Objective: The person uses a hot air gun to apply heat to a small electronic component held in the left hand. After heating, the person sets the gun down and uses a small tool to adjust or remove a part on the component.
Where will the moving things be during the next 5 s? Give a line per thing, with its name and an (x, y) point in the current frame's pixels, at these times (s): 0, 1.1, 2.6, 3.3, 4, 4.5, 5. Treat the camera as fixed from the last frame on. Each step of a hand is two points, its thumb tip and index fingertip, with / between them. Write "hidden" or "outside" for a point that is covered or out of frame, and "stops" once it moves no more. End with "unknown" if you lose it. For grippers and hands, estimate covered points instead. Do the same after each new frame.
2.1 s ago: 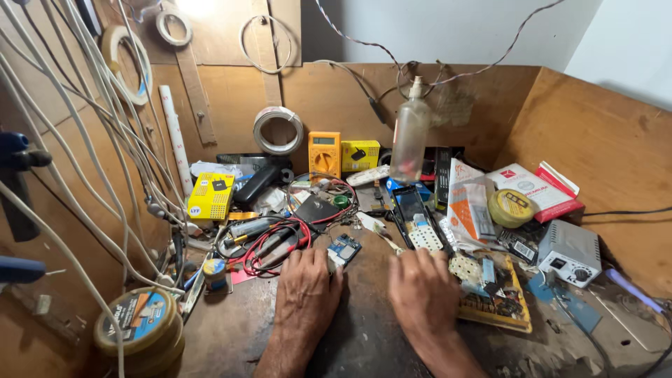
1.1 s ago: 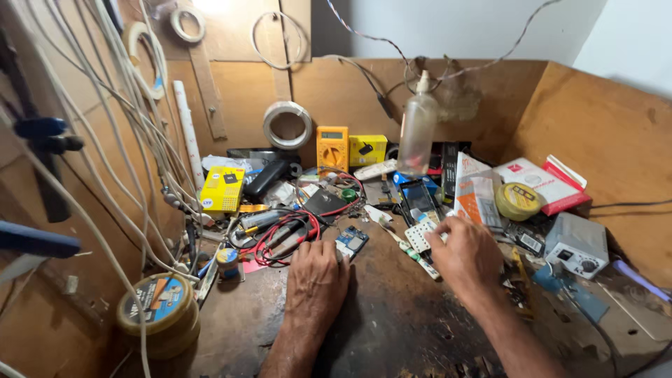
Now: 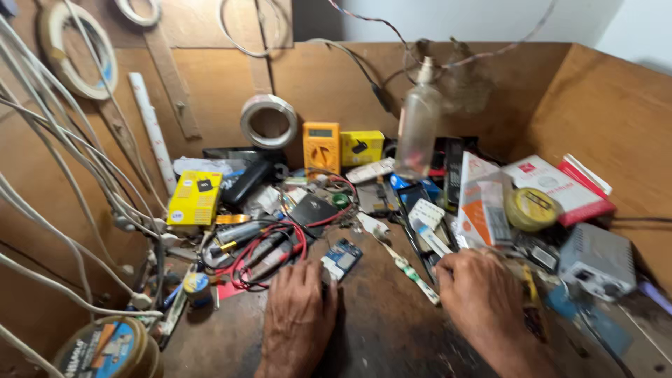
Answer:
metal tweezers: hidden hidden hidden (416, 264) (412, 264) (393, 249) (373, 262)
slim white, blue and yellow pack: (433, 240) (418, 236) (427, 245) (418, 263) stops
right hand: (437, 271)/(445, 274) (415, 275)/(431, 276) (454, 266)/(459, 251) (440, 245)/(444, 240) (423, 278)/(428, 277) (396, 268)/(399, 260) (358, 261)/(365, 259)

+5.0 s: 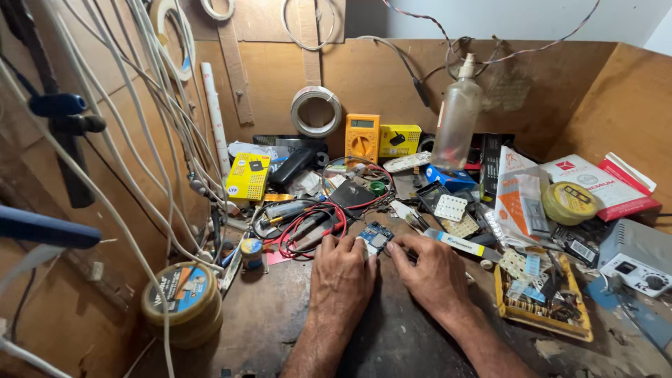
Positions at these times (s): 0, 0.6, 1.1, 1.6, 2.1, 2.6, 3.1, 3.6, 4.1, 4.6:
metal tweezers: (404, 250) (398, 255) (386, 251) (386, 248) (397, 253) (386, 247) (398, 252) (400, 253) (386, 244) (383, 241)

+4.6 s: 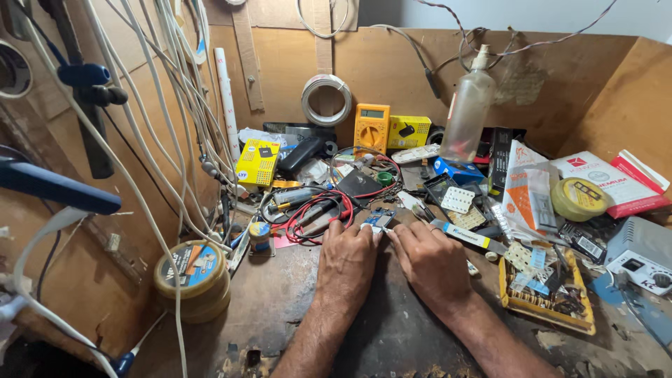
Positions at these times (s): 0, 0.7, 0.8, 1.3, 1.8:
metal tweezers: (390, 231) (411, 224) (411, 223) (400, 226) (391, 228)
left hand: (379, 237)/(367, 238) (374, 226)/(365, 211) (373, 229)/(363, 216) (363, 222)/(360, 224) (363, 222)/(362, 225)
right hand: (391, 239)/(399, 233) (403, 222)/(412, 223) (401, 222)/(409, 221) (392, 223)/(402, 226) (383, 228)/(393, 230)

